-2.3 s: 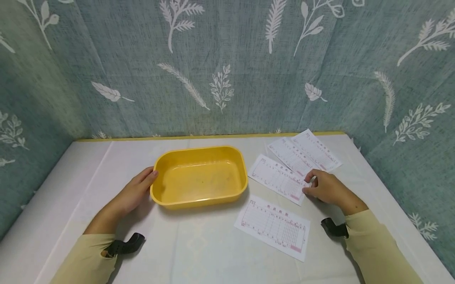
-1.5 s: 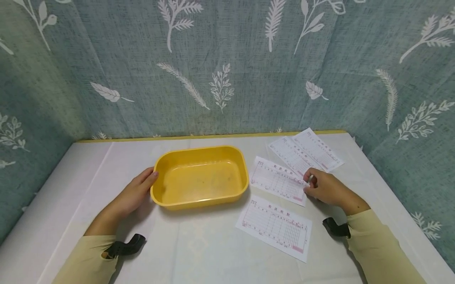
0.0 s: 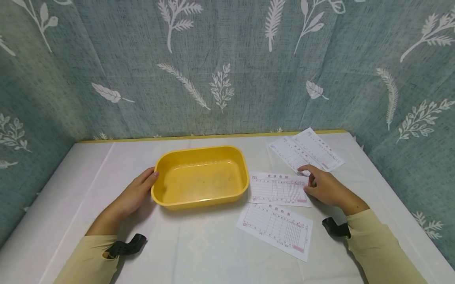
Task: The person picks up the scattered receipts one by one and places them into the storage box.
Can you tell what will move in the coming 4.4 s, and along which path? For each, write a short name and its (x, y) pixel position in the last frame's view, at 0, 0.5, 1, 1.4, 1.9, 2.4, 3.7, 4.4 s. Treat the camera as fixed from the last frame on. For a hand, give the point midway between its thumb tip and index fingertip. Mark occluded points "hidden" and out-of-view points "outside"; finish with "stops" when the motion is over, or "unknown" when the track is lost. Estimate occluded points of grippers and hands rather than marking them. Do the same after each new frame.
white paper receipt with red print: (280, 189) (279, 188) (279, 186) (279, 184) (280, 181) (282, 179) (283, 170) (287, 164)
right hand: (295, 179) (295, 179) (295, 177) (296, 174) (300, 167) (302, 165) (306, 157) (311, 153)

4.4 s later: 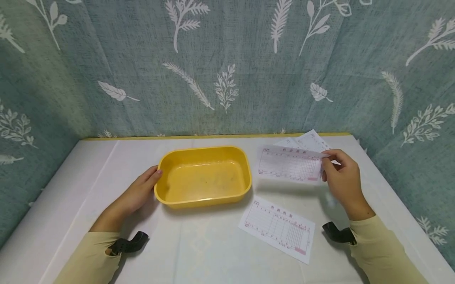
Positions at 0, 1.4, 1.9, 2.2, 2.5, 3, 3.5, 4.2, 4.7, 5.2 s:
white paper receipt with red print: (290, 165) (265, 166) (258, 169) (257, 170) (255, 170) (254, 171) (253, 174) (247, 177) (231, 174) (222, 177)
right hand: (315, 155) (293, 163) (286, 167) (285, 168) (283, 169) (280, 170) (280, 171) (272, 171) (256, 166) (241, 166)

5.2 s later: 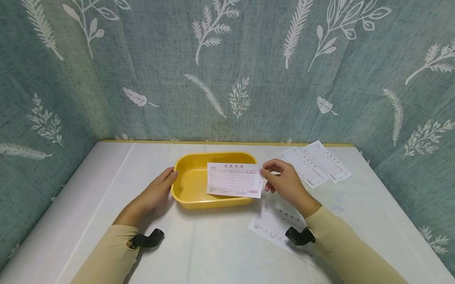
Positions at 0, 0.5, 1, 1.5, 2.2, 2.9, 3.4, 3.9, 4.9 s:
white paper receipt with red print: (235, 180) (222, 183) (217, 187) (215, 187) (217, 185) (218, 186) (217, 186) stops
right hand: (253, 170) (241, 175) (237, 177) stops

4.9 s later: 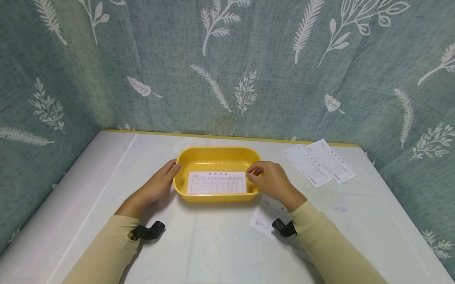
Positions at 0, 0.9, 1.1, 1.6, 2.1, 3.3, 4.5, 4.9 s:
right hand: (241, 174) (254, 169) (259, 168) (270, 162) (276, 158) (301, 154) (315, 167) (318, 170)

